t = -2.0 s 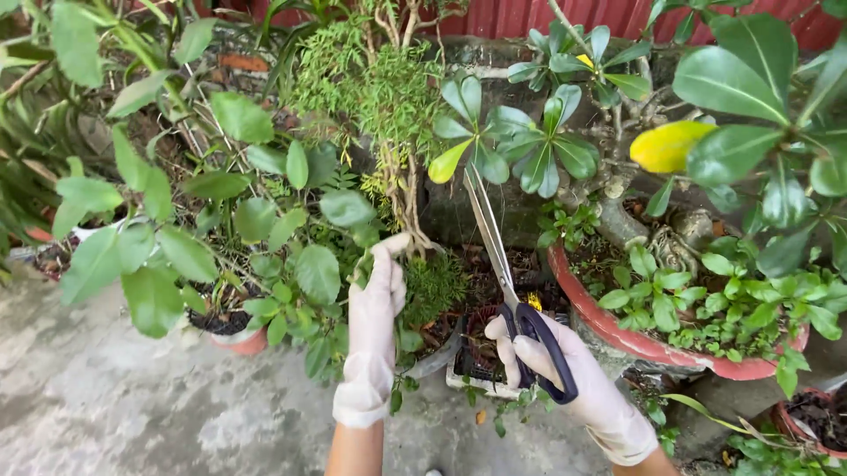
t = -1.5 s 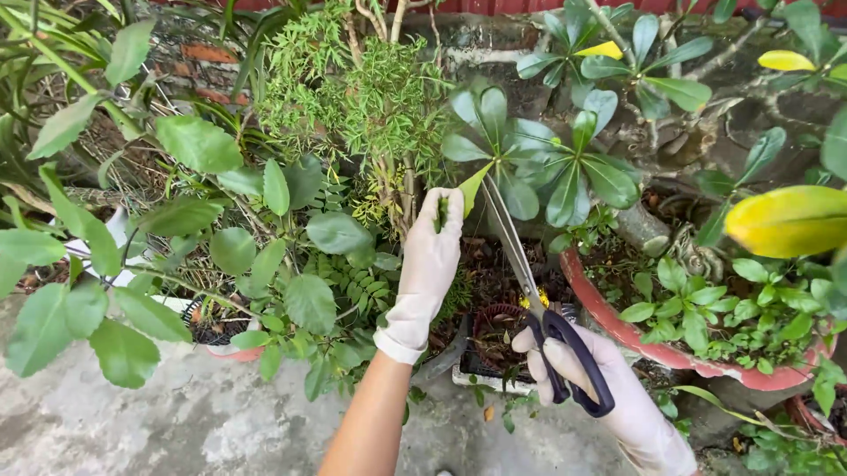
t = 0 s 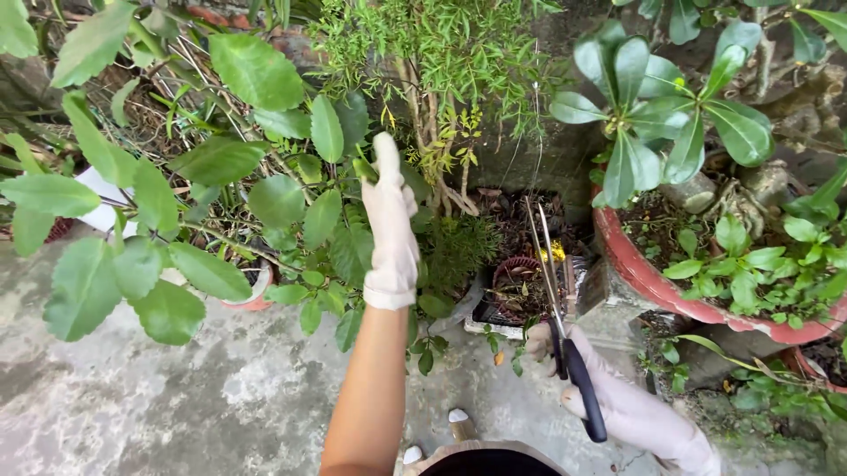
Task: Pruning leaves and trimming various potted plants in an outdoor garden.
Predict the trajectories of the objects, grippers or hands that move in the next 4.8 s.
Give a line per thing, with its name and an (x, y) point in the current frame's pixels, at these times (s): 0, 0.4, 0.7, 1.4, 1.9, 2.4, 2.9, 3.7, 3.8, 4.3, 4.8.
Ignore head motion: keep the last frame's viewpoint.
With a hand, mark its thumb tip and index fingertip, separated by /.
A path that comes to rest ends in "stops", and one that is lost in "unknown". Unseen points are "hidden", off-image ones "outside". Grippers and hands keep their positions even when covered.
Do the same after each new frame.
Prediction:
black-handled scissors: (557, 324) (532, 320) (540, 306) (746, 296) outside outside outside (827, 375) (795, 356) (665, 352) (679, 361)
bunch of green leaf clippings: (364, 169) (370, 136) (341, 99) outside outside outside outside hidden hidden hidden hidden
yellow-green leaf: (361, 156) (373, 121) (417, 93) outside outside hidden hidden hidden hidden hidden hidden
large yellow leaf: outside outside outside outside outside outside outside (821, 112) (749, 187) (505, 311) hidden
small yellow leaf: outside outside outside outside outside outside outside outside (777, 204) hidden hidden
left hand: (379, 147)/(395, 169) (383, 113)/(393, 132) (365, 76)/(373, 89) outside outside outside outside (828, 121)/(818, 131) (748, 197)/(738, 208) (517, 316)/(527, 328) (564, 165)/(570, 173)
right hand: (555, 323)/(533, 332) (540, 373)/(513, 335) (552, 363)/(521, 329) (739, 342)/(697, 311) outside/(805, 306) outside outside/(838, 382) (822, 419)/(772, 388) (791, 397)/(745, 374) (671, 382)/(644, 383) (683, 387)/(654, 385)

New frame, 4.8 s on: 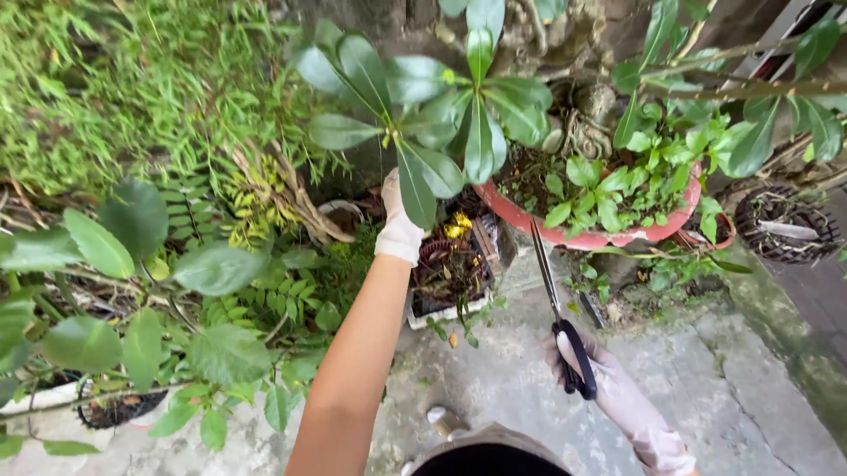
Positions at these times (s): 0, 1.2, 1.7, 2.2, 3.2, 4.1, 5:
black-handled scissors: (557, 315) hidden hidden hidden (333, 138) (159, 460) outside
left hand: (405, 156)/(415, 160) outside (388, 189)/(367, 169) (303, 379)/(297, 371) (316, 415)/(307, 403) outside outside

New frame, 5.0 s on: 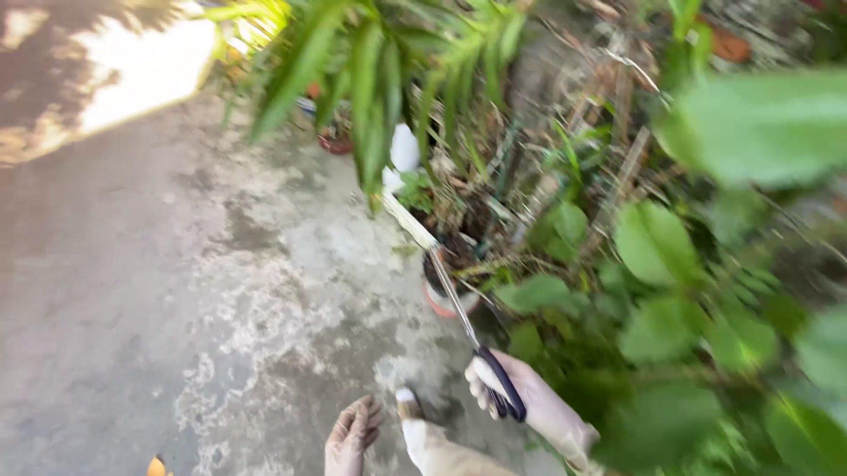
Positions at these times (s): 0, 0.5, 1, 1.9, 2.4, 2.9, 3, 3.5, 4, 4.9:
black-handled scissors: (475, 344) (384, 238) (237, 181) outside outside outside outside outside outside outside
left hand: (361, 405)/(369, 398) (317, 235)/(322, 225) (179, 184)/(190, 181) (53, 95)/(66, 98) (74, 68)/(86, 67) (50, 5)/(65, 13) outside/(79, 1) outside outside outside
right hand: (485, 364)/(473, 375) (391, 255)/(388, 265) (241, 192)/(239, 201) outside/(38, 13) outside outside outside outside outside outside

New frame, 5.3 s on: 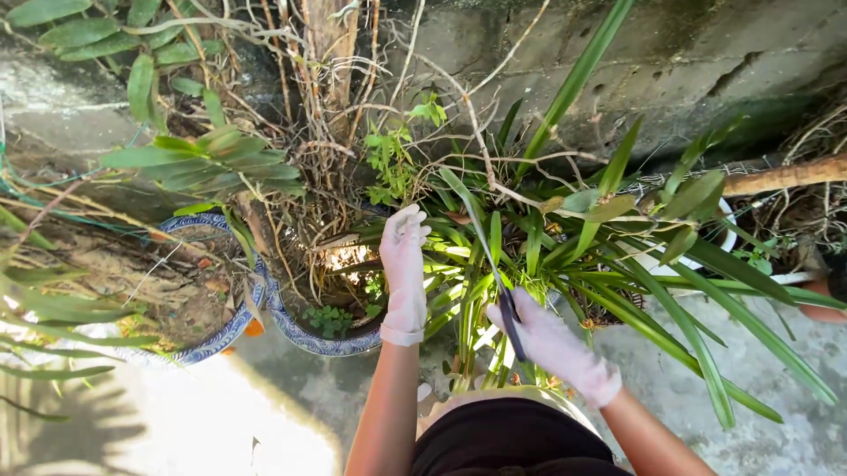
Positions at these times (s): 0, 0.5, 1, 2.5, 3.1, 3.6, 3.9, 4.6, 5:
black-handled scissors: (500, 284) (460, 249) (471, 265) (483, 256) (476, 276) (447, 236) (435, 232) (461, 258) (439, 226)
left hand: (413, 218)/(415, 208) (395, 241)/(396, 231) (385, 198)/(378, 186) (356, 161)/(357, 157) (389, 241)/(389, 234) (404, 248)/(404, 239) (401, 253)/(401, 245) (398, 244)/(402, 238) (403, 248)/(407, 240)
right hand: (490, 313)/(505, 309) (458, 273)/(473, 271) (465, 296)/(487, 276) (489, 275)/(478, 296) (463, 312)/(473, 285) (445, 259)/(454, 258) (430, 253)/(440, 251) (447, 275)/(458, 277) (429, 252)/(448, 253)

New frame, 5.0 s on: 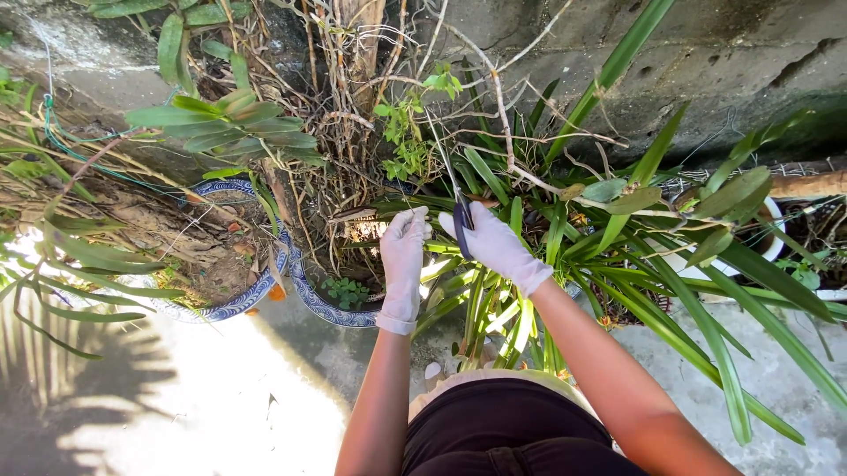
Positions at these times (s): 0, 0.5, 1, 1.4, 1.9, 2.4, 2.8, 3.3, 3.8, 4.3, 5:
black-handled scissors: (458, 196) (458, 213) (513, 212) (531, 199) (530, 188) (531, 202) (501, 187) (488, 172) (486, 177) (481, 168) (482, 246)
left hand: (420, 216)/(425, 208) (411, 225)/(415, 218) (468, 213)/(467, 208) (483, 214)/(469, 205) (471, 217)/(460, 213) (449, 156)/(411, 150) (443, 173)/(428, 180) (442, 193)/(413, 194) (432, 228)/(419, 227) (431, 237)/(424, 235) (436, 227)/(432, 224)
right hand: (444, 221)/(465, 224) (445, 231)/(456, 252) (504, 227)/(512, 241) (522, 218)/(538, 220) (524, 194)/(536, 202) (541, 215)/(539, 203) (512, 186)/(498, 204) (494, 162)/(481, 179) (491, 169)/(482, 180) (477, 165)/(483, 168) (487, 258)/(490, 267)

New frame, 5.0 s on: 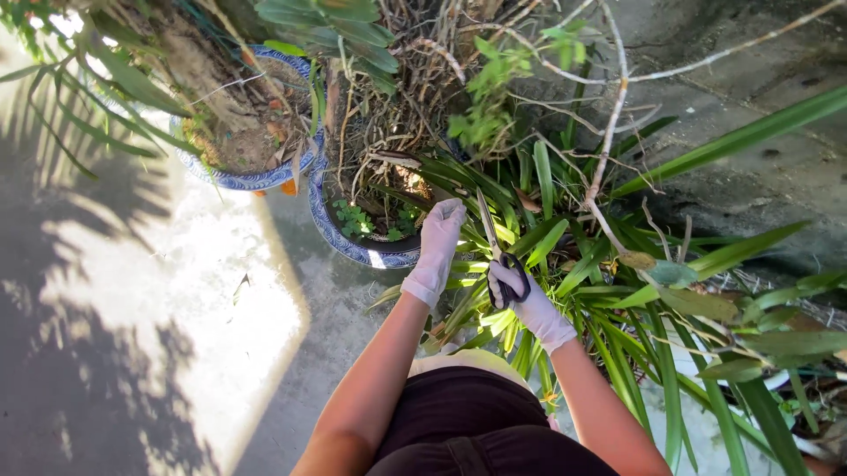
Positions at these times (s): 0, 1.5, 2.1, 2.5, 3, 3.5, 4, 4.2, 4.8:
black-handled scissors: (496, 251) (552, 292) (573, 263) (577, 222) (590, 210) (573, 219) (545, 173) (549, 146) (541, 191)
thin dry twig: hidden hidden hidden hidden (395, 269) (391, 284) (370, 313) (368, 330) hidden
left hand: (461, 207)/(459, 201) (163, 133)/(187, 131) (332, 171)/(338, 174) (484, 238)/(481, 230) (505, 242)/(501, 233) (492, 247)/(493, 238) (474, 258)/(473, 246) (468, 265)/(466, 252) (521, 171)/(517, 161)
right hand: (495, 266)/(493, 275) (543, 313)/(528, 321) (556, 269)/(562, 289) (569, 233)/(588, 228) (580, 211)/(576, 220) (580, 222)/(550, 241) (550, 187)/(551, 195) (541, 161)/(554, 177) (541, 207)/(532, 220)

